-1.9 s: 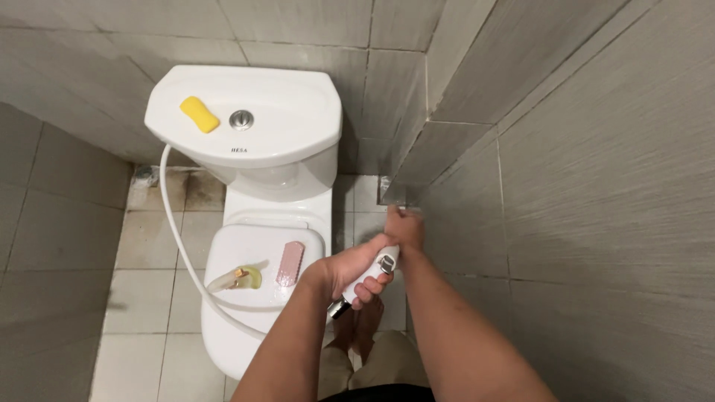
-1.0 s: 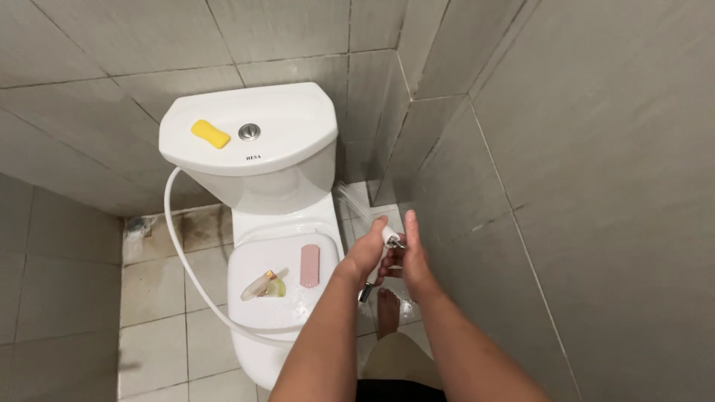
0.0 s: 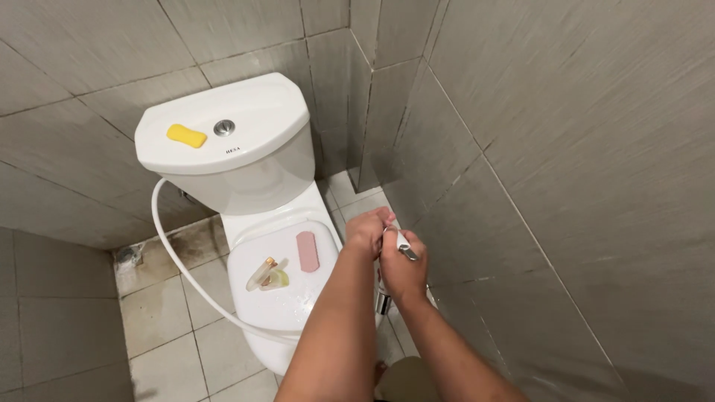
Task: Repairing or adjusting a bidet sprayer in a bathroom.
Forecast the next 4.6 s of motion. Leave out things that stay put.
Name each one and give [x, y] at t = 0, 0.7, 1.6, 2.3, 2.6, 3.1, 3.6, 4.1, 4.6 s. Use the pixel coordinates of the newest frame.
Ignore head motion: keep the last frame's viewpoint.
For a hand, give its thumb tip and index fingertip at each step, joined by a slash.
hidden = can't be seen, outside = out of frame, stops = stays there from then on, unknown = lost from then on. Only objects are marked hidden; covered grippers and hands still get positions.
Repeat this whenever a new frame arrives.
white bidet sprayer with hose: [395, 255] [399, 307] outside outside outside outside outside outside outside
left hand: [385, 211]/[388, 210] [368, 214]/[374, 222] [349, 273]/[355, 275] [153, 369]/[165, 366] [165, 381]/[183, 386] outside outside outside outside
right hand: [388, 225]/[381, 245] [386, 276]/[376, 276] [317, 383]/[334, 366] outside outside outside outside outside outside

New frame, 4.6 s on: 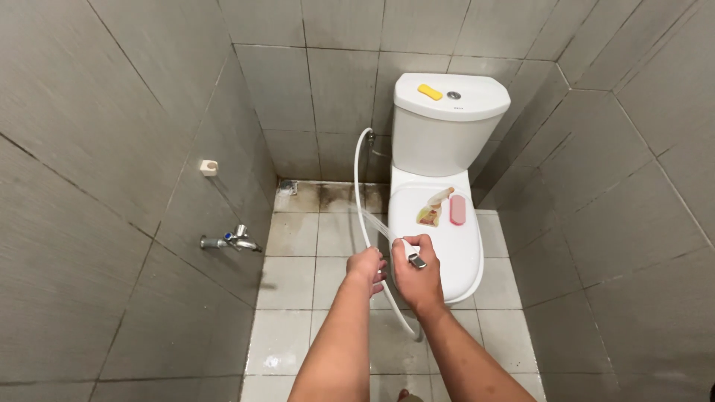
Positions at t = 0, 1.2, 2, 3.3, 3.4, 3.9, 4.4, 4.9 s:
white bidet sprayer with hose: [412, 256] [406, 249] [409, 280] [381, 295] [379, 294] [356, 321] [348, 368] [375, 377]
left hand: [377, 251]/[382, 255] [387, 232]/[392, 237] [359, 268]/[364, 270] [313, 294]/[318, 295] [303, 301]/[304, 301] [281, 320]/[282, 320] [285, 363]/[293, 372] [324, 364]/[327, 370]
right hand: [397, 242]/[403, 245] [390, 239]/[398, 242] [389, 279]/[392, 277] [363, 298]/[369, 294] [361, 296]/[367, 292] [338, 325]/[344, 318] [323, 369]/[334, 359] [351, 381]/[362, 370]

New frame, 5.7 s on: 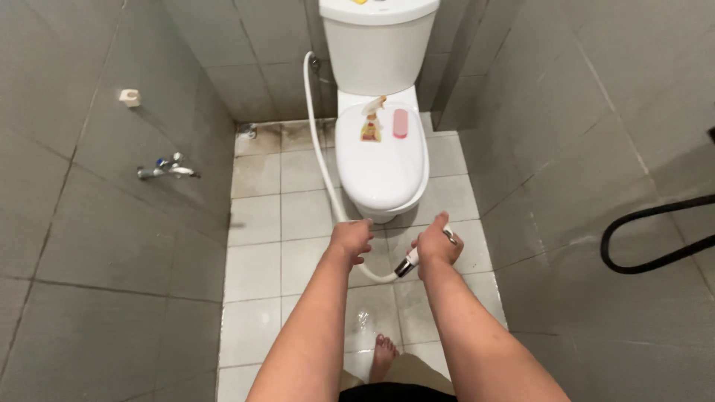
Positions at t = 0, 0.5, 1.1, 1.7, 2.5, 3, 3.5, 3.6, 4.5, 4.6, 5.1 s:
white bidet sprayer with hose: [425, 250] [470, 243] [478, 226] [480, 229] [463, 217] [474, 214] [474, 221] [469, 228] [407, 278] [407, 290] [377, 298]
left hand: [370, 222]/[370, 227] [425, 210]/[421, 218] [426, 198]/[420, 204] [422, 188]/[424, 205] [414, 191]/[406, 201] [425, 185]/[425, 193] [419, 189]/[413, 198] [416, 195]/[410, 202] [395, 236]/[388, 240] [394, 245]/[387, 248] [384, 253]/[380, 255]
right hand: [441, 208]/[425, 231] [498, 211]/[480, 229] [504, 190]/[485, 207] [507, 194]/[487, 209] [481, 178]/[467, 199] [489, 173]/[476, 192] [494, 186]/[476, 205] [490, 192]/[472, 209] [426, 256]/[414, 267] [426, 271]/[413, 280] [408, 275]/[387, 286]

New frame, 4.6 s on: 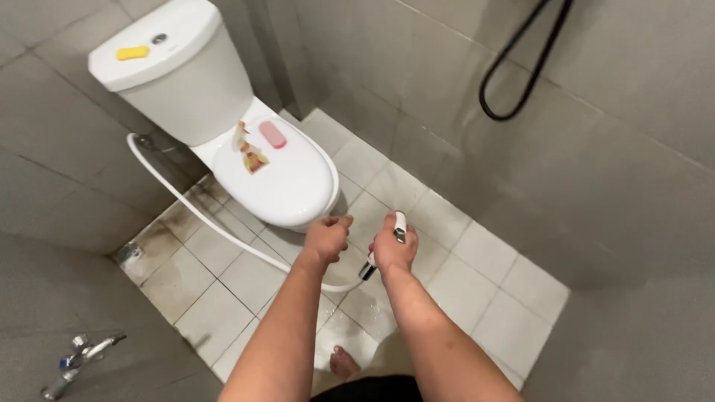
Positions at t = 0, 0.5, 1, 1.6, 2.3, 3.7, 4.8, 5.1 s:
white bidet sprayer with hose: [390, 239] [375, 264] [324, 242] [273, 216] [331, 182] [368, 264] [370, 219] [364, 242]
left hand: [353, 216]/[350, 224] [350, 230]/[349, 234] [292, 221]/[301, 236] [236, 201]/[251, 201] [278, 192]/[285, 195] [365, 225]/[374, 243] [365, 200]/[372, 233] [354, 218]/[359, 261]
right hand: [391, 213]/[388, 229] [382, 227]/[374, 249] [306, 212]/[310, 234] [237, 200]/[248, 222] [319, 143]/[320, 168] [382, 223]/[366, 243] [388, 195]/[372, 210] [402, 185]/[383, 197]

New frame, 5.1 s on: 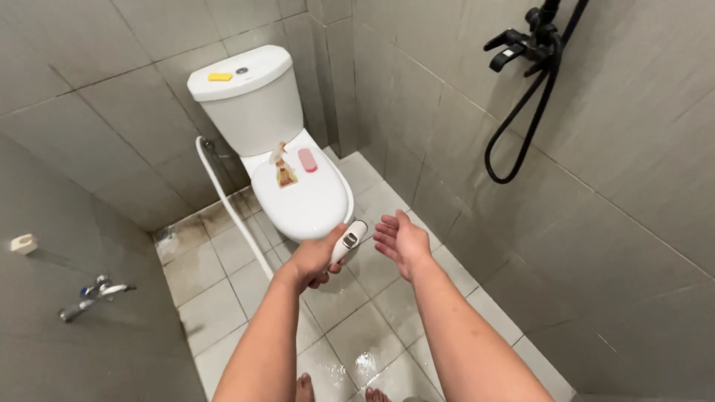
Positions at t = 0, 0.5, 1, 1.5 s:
white bidet sprayer with hose: [346, 242] [339, 244] [339, 246] [337, 256]
left hand: [343, 219]/[338, 258] [338, 224]/[329, 264] [339, 227]/[332, 263] [344, 237]/[335, 268]
right hand: [400, 209]/[382, 218] [369, 214]/[367, 213] [359, 208]/[360, 215] [360, 219]/[369, 229]

